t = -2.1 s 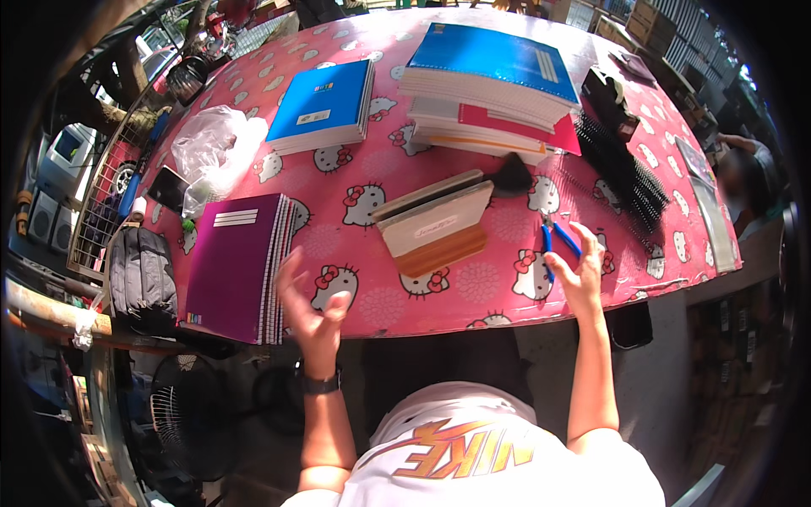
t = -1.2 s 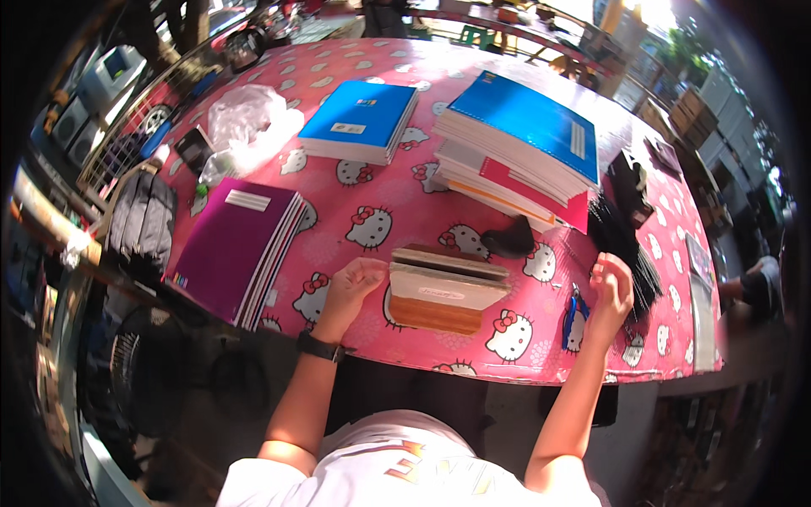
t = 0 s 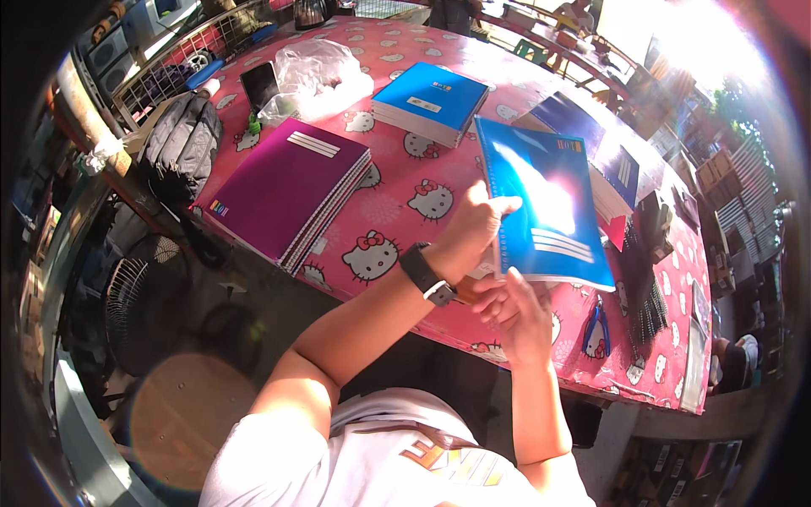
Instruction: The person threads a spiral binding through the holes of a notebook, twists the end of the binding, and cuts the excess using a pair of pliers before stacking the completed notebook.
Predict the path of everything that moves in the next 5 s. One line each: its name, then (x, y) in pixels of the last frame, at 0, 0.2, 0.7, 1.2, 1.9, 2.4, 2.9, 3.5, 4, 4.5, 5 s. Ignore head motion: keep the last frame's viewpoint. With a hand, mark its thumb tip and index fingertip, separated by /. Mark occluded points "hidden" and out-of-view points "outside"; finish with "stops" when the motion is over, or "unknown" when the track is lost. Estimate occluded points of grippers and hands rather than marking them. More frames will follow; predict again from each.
light blue notebook: (545, 205) (541, 167) (567, 219) (523, 240) (509, 227) (503, 229) (477, 209) (471, 221) (477, 212) (477, 212) (468, 215)
black spiral coil: hidden hidden hidden hidden (608, 285) (640, 270) (614, 279) (595, 303) (596, 302) (616, 296) (612, 325)
left hand: (516, 197)/(510, 192) (509, 151)/(528, 112) (602, 178)/(614, 171) (507, 193)/(554, 154) (408, 146)/(418, 141) (432, 125)/(398, 90) (586, 267)/(600, 255) (565, 296)/(570, 301) (576, 278)/(584, 281) (584, 279)/(595, 265) (583, 296)/(585, 282)
right hand: (520, 274)/(507, 269) (552, 363)/(543, 342) (568, 278)/(572, 270) (558, 299)/(573, 276) (609, 287)/(615, 282) (645, 292)/(646, 270) (614, 291)/(613, 269) (604, 313)/(601, 294) (601, 316)/(596, 295) (602, 294)/(614, 292) (603, 267)/(593, 249)

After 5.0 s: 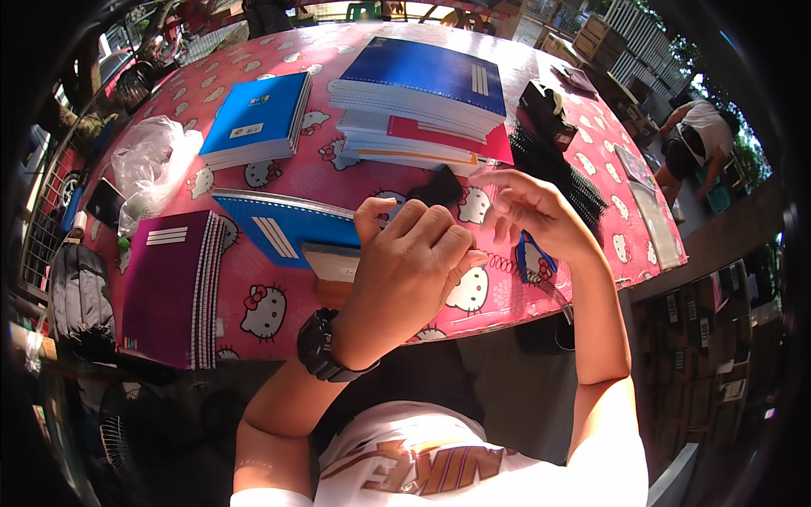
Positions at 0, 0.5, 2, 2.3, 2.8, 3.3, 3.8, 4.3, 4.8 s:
light blue notebook: (317, 231) (316, 222) (304, 226) (303, 234) (293, 239) (370, 239) (368, 242) (363, 230) (368, 224)
black spiral coil: (530, 275) (523, 279) (530, 273) (530, 258) (514, 252) (499, 245) (452, 246) (413, 236) (404, 228)
black rubber pad: (438, 188) (438, 188) (478, 223) (486, 207) (469, 195) (447, 189) (410, 197) (379, 191) (302, 181)
left hand: (478, 258)/(473, 242) (481, 256)/(472, 241) (454, 259)/(432, 240) (450, 257)/(428, 231) (421, 243)/(399, 193) (408, 239)/(373, 178) (387, 236)/(327, 161) (283, 215)/(247, 175) (284, 204)/(257, 169)
right hand: (495, 205)/(476, 188) (421, 213)/(436, 179) (518, 231)/(471, 230) (509, 209)/(478, 210) (505, 196)/(460, 196) (447, 201)/(415, 188) (469, 184)/(386, 192) (430, 186)/(356, 187) (397, 129)/(341, 160)

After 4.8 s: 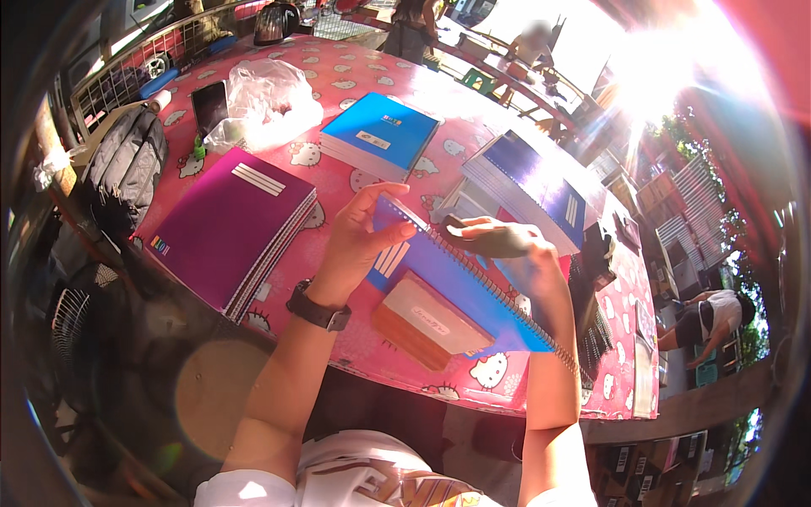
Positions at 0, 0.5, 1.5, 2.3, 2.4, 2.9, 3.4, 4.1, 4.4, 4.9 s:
wooden notebook stand: (427, 321) (427, 321) (436, 318) (448, 314) (456, 307) stops
blue-handled pliers: (542, 358) (542, 358) (542, 358) (541, 353) (527, 360) (447, 315) (451, 336) (535, 356) (531, 354) (541, 361)
light blue notebook: (450, 281) (454, 280) (475, 278) (487, 288) (488, 287) (498, 280) (517, 282) (502, 229) (219, 209) (232, 228)
black spiral coil: (509, 302) (497, 292) (477, 243) (491, 263) (496, 264) (493, 260) (500, 256) (413, 111) (166, 150) (192, 186)
black rubber pad: (475, 236) (454, 226) hidden (517, 289) stops
left hand: (412, 232)/(403, 191) (398, 222)/(397, 190) (412, 268)/(395, 270) (443, 271)/(434, 249) (436, 280)/(429, 259) (430, 278)/(424, 261) (422, 280)/(419, 263) (386, 133)/(366, 126) (167, 144)/(159, 155) (202, 188)/(183, 175)
right hand: (542, 238)/(485, 231) (476, 225)/(455, 232) (511, 351)/(540, 328) (540, 355)/(534, 348) (524, 374)/(522, 344) (430, 357)/(464, 306) (466, 356)/(426, 334) (524, 361)/(541, 352) (518, 358)/(535, 347) (597, 251)/(596, 254)

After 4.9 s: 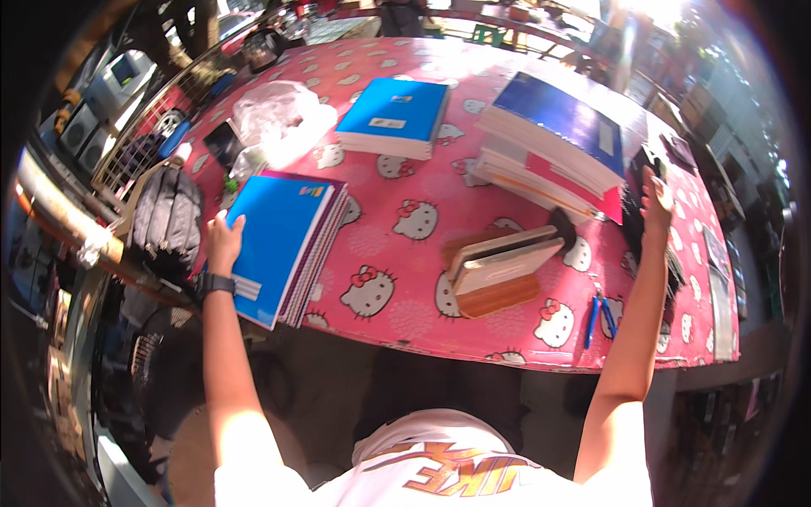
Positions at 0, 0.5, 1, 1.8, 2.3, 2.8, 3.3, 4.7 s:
light blue notebook: (272, 243) (266, 221) stops
dark blue notebook: (560, 119) (560, 119) (561, 110) (540, 128) (498, 83) (577, 133) (589, 138) (561, 126)
stack of unbound notebooks: (547, 147) (547, 147) (545, 145) (538, 179) (544, 179) (551, 179) (558, 180) (547, 176)
left hand: (238, 216)/(219, 210) (310, 189)/(296, 171) (475, 193)/(470, 176) (480, 130)/(484, 133) (469, 54)/(466, 49) (479, 49)/(491, 56) (574, 138)/(585, 95) (503, 159)/(466, 116)
right hand: (644, 177)/(644, 181) (607, 160)/(611, 172) (604, 166)/(598, 177) (617, 189)/(620, 184) (570, 172)/(591, 168) (679, 181)/(648, 154) (615, 165)/(610, 161) (612, 163)/(612, 169)

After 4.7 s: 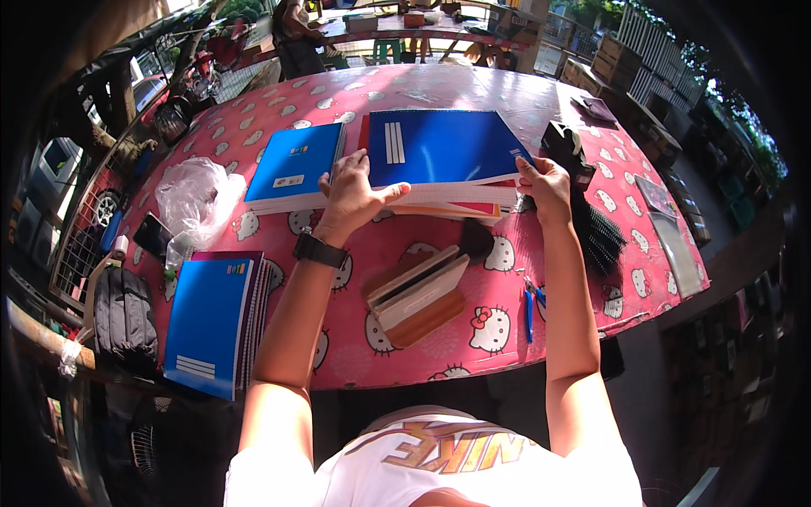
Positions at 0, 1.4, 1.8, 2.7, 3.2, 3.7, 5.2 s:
dark blue notebook: (444, 147) (186, 357) (170, 395) (186, 406) (181, 419) (155, 411) (422, 310)
stack of unbound notebooks: (450, 193) (426, 182) stops
left hand: (404, 189)/(362, 155) (199, 346)/(204, 317) (199, 357)/(203, 326) (202, 375)/(203, 340) (199, 382)/(199, 347) (195, 369)/(199, 335) (370, 350)/(347, 327)
right hand: (517, 157)/(520, 162) (489, 150)/(507, 152) (460, 158)/(466, 139) (400, 179)/(397, 160) (390, 184)/(368, 171) (521, 90)/(532, 73) (491, 291)/(503, 266)

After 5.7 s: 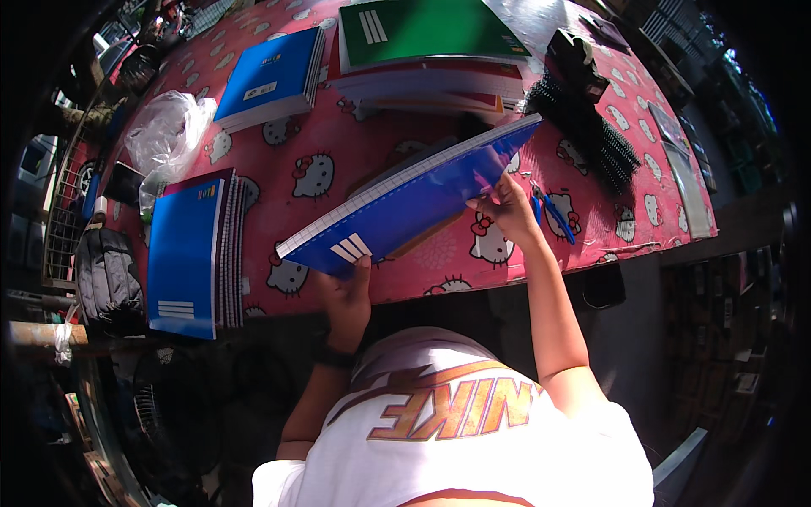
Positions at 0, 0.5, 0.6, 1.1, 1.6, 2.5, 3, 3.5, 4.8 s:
dark blue notebook: (412, 203) (387, 102) (393, 96) (354, 183) (356, 183) (360, 185) (358, 166) (346, 169) (348, 166)
black spiral coil: hidden hidden hidden hidden hidden (601, 126) (550, 178) (532, 188) (533, 200)
left hand: (364, 261)/(333, 238) (335, 186)/(293, 164) (344, 182)/(306, 163) (296, 203)/(278, 187) (240, 176)/(245, 163) (222, 168)/(225, 143) (502, 192)/(484, 156) (471, 203)/(483, 186) (490, 205)/(499, 180)
right hand: (470, 198)/(475, 164) (479, 131)/(475, 105) (478, 132)/(473, 106) (447, 226)/(440, 207) (483, 177)/(485, 152) (607, 133)/(607, 107) (558, 200)/(549, 164) (530, 202)/(524, 178) (526, 214)/(524, 171)

